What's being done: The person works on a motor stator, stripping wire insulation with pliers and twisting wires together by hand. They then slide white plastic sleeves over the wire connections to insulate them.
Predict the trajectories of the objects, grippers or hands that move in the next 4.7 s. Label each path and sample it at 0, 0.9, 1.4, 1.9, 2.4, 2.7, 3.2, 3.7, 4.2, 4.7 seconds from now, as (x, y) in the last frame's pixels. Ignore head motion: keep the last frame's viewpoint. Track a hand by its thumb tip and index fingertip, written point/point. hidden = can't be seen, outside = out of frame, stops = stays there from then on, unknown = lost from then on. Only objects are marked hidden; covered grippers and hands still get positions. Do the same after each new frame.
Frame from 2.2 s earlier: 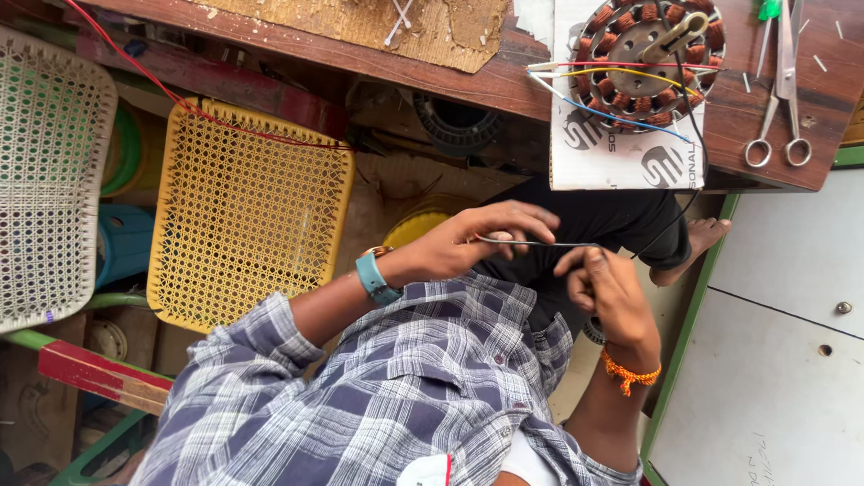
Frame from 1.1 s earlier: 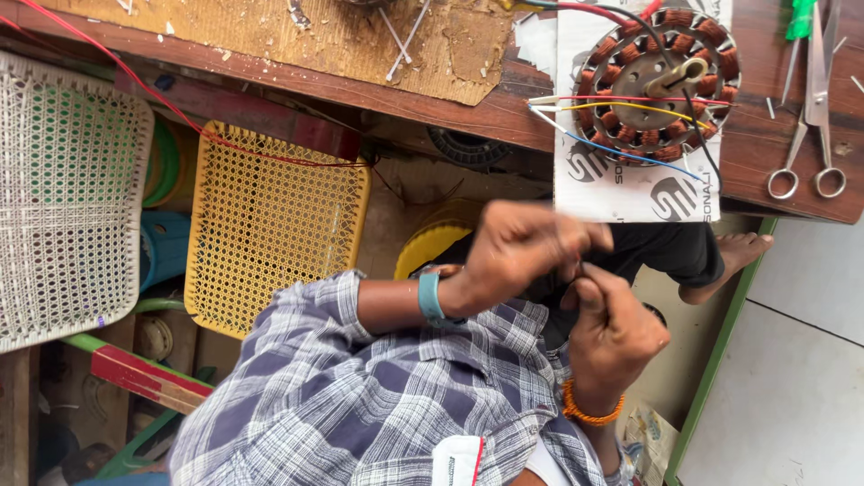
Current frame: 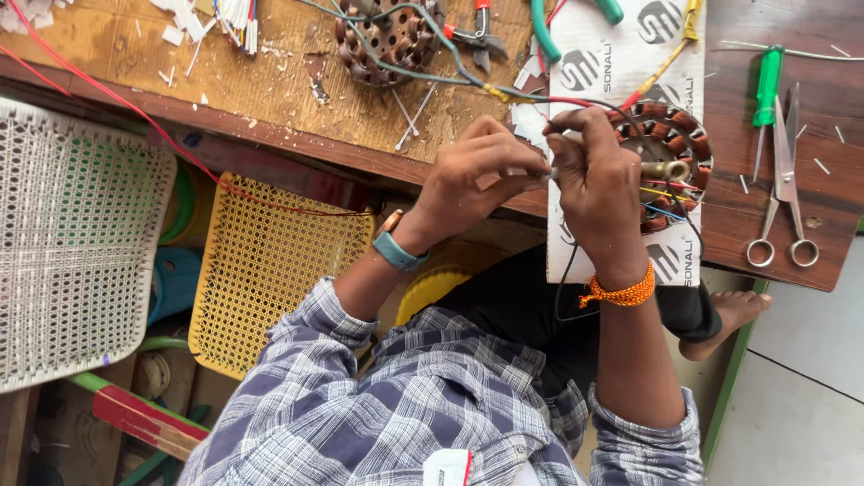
copper-wound stator with red, yellow and blue leads: (653, 165) (663, 162) (663, 157) (662, 152) (664, 152) (650, 137) (710, 140) (685, 141) (685, 137) (671, 144)
black lead wire: (562, 290) (580, 282) (587, 283) (589, 276) (572, 270) (711, 199) (780, 219) (756, 209) (639, 267) (614, 277)
left hand: (541, 187)/(547, 165) (546, 171)/(532, 183) (540, 186)/(542, 161) (553, 180)/(559, 173) (517, 141)/(526, 144) (518, 144)/(526, 140) (541, 144)/(538, 160) (546, 138)/(547, 138) (544, 152)/(558, 152) (527, 168)/(544, 151)
right hand: (549, 133)/(557, 126) (553, 136)/(561, 126) (561, 136)/(561, 137) (562, 147)/(559, 141) (565, 140)/(571, 142) (561, 150)/(557, 140) (594, 164)/(609, 138) (586, 158)/(586, 139) (568, 163)/(574, 137) (553, 177)/(560, 160)

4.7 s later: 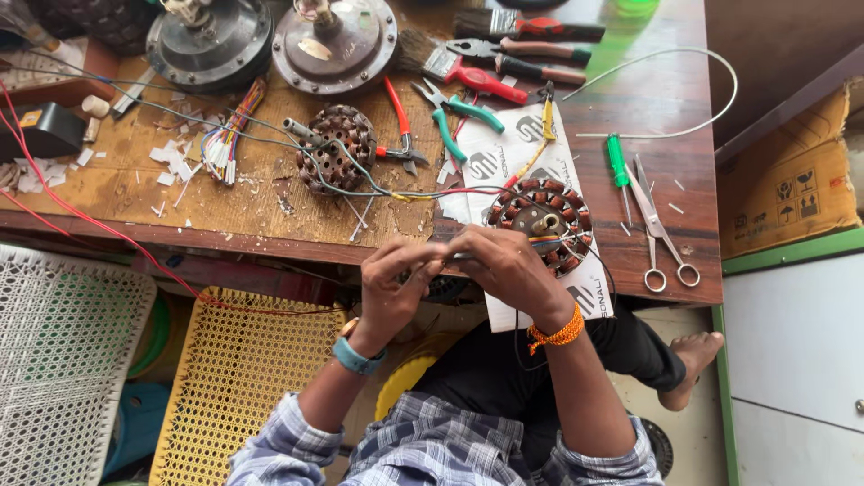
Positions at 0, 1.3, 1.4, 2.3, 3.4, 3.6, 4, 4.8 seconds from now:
black lead wire: (517, 337) (520, 327) (518, 333) (523, 318) (534, 303) (455, 342) (493, 403) (477, 362)
yellow-taped electrode tool with red cable: (548, 119) (548, 119) (548, 119) (548, 119) hidden hidden (584, 295) (611, 274)
white printed cardboard sheet: (524, 169) (524, 169) (524, 169) (524, 169) (524, 169) (524, 169) (524, 169) (533, 287)
left hand: (434, 260)/(442, 245) (440, 283)/(439, 284) (437, 291)/(436, 283) (435, 247)/(426, 238) (447, 147)/(449, 159) (391, 283)/(405, 269) (418, 376)/(423, 363) (512, 241)/(503, 211)
right hand: (453, 264)/(453, 250) (463, 267)/(458, 263) (462, 272)/(459, 267) (558, 268)/(562, 261) (544, 311)/(538, 297) (541, 349)/(492, 316) (578, 326)/(542, 288) (627, 244)/(605, 243)

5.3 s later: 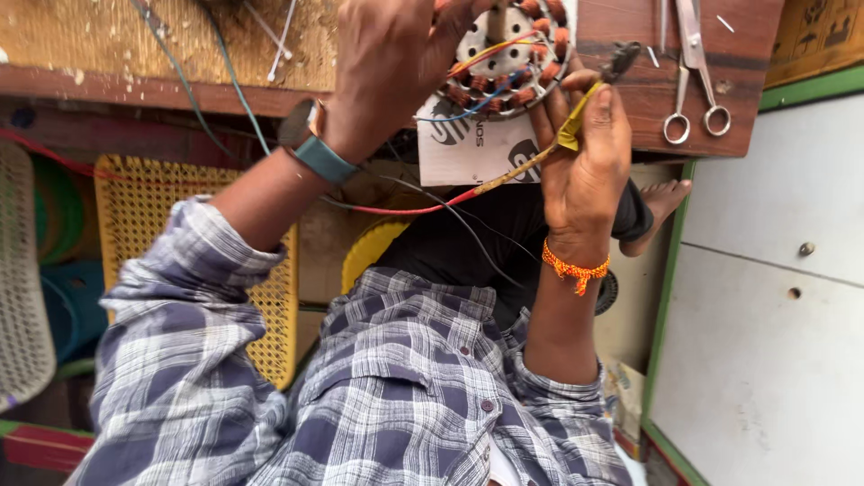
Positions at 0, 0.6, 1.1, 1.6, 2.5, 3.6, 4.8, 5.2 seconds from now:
copper-wound stator with red, yellow and blue leads: (502, 51) (501, 41) (507, 38) (511, 48) (493, 29) (502, 33) (509, 44) (514, 33)
yellow-taped electrode tool with red cable: (581, 115) (588, 120) (594, 142) (645, 101) (629, 80) (638, 79) (667, 75) (683, 83)
white printed cardboard sheet: (486, 142) (488, 150) (488, 146) (566, 139) stops
left hand: (476, 3)/outside (514, 65)/(525, 34) (546, 36)/(537, 40) (546, 55)/(533, 58) (544, 73)/(554, 31) (551, 79)/(568, 57) (571, 81)/(567, 62) (581, 68)/(573, 50)
right hand: (611, 87)/(576, 81) (624, 106)/(590, 83) (629, 137)/(610, 110) (588, 78)/(591, 46) (573, 48)/(576, 59) (588, 54)/(584, 69) (625, 62)/(631, 51) (658, 66)/(667, 49)

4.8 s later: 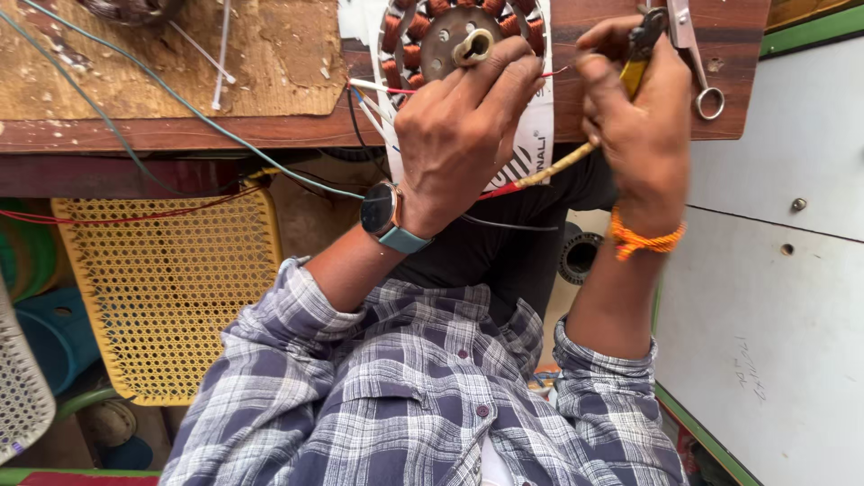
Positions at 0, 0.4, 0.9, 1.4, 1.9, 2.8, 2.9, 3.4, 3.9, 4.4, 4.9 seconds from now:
copper-wound stator with red, yellow and blue leads: (462, 51) (464, 40) (474, 28) (476, 29) (478, 35) (476, 39) (475, 39) (477, 37) (475, 40) stops
yellow-taped electrode tool with red cable: (633, 73) (652, 77) (635, 64) (607, 81) (601, 81) (598, 83) stops
left hand: (533, 86)/(525, 67) (541, 72)/(530, 54) (554, 59)/(542, 41) (540, 69)/(545, 49) (532, 73)/(546, 48) (529, 76)/(544, 49) (529, 77)/(545, 51) (530, 80)/(545, 50) (527, 76)/(542, 50) (526, 76)/(538, 52) (527, 78)/(537, 55)
right hand: (587, 60)/(594, 45) (625, 58)/(633, 36) (634, 61)/(626, 50) (606, 78)/(598, 76) (602, 77)/(593, 70) (599, 79)/(591, 71) (597, 78)/(587, 75) (598, 78)/(590, 71) (598, 82)/(587, 76) stops

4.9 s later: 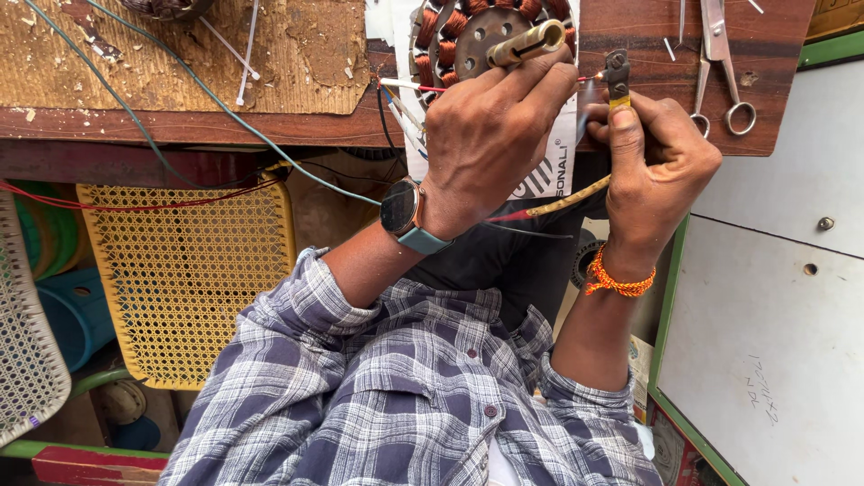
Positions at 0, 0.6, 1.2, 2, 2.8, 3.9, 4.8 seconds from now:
yellow-taped electrode tool with red cable: (618, 100) (617, 102) (616, 103) (628, 92) (642, 75) (613, 82) (608, 89)
left hand: (549, 90)/(561, 67) (547, 91)/(562, 67) (547, 88)/(560, 65) (564, 94)/(569, 42) (534, 97)/(521, 67) (572, 82)/(547, 81) (570, 82)/(547, 80)
right hand: (620, 100)/(612, 91) (616, 99)/(608, 90) (616, 100)/(606, 92) (627, 89)/(619, 83) (641, 77)/(633, 72) (617, 86)/(613, 82) (611, 93)/(608, 88)

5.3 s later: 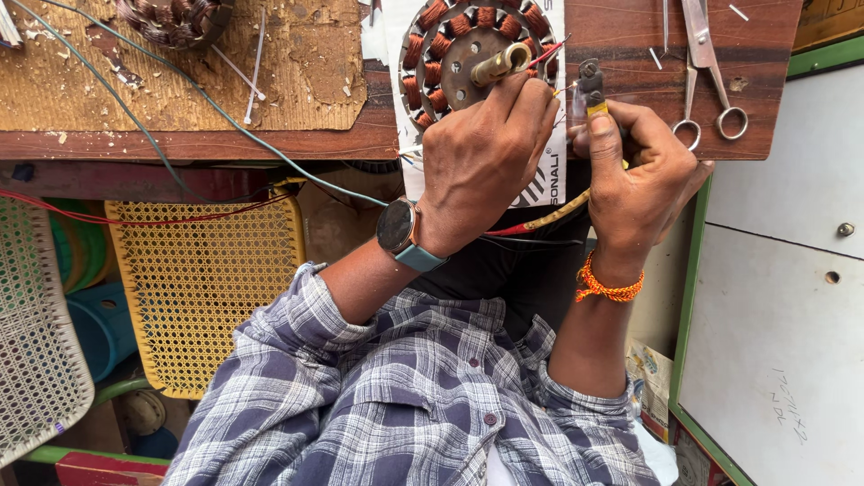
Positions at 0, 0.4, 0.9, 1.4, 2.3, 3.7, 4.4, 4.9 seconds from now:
yellow-taped electrode tool with red cable: (597, 108) (594, 108) (594, 111) (595, 109) (590, 111) (614, 97) (607, 127) (601, 124)
left hand: (556, 104)/(532, 104) (554, 103)/(532, 99) (553, 104)/(532, 97) (552, 106)/(530, 102) (550, 107)/(526, 101) (524, 138)/(532, 116) (556, 117)/(554, 93) (555, 118)/(550, 95)
right hand: (598, 113)/(595, 106) (598, 111)/(593, 108) (597, 112)/(591, 108) (595, 113)/(592, 112) (591, 113)/(587, 112) (612, 100)/(610, 93) (614, 129)/(606, 123) (607, 128)/(599, 120)

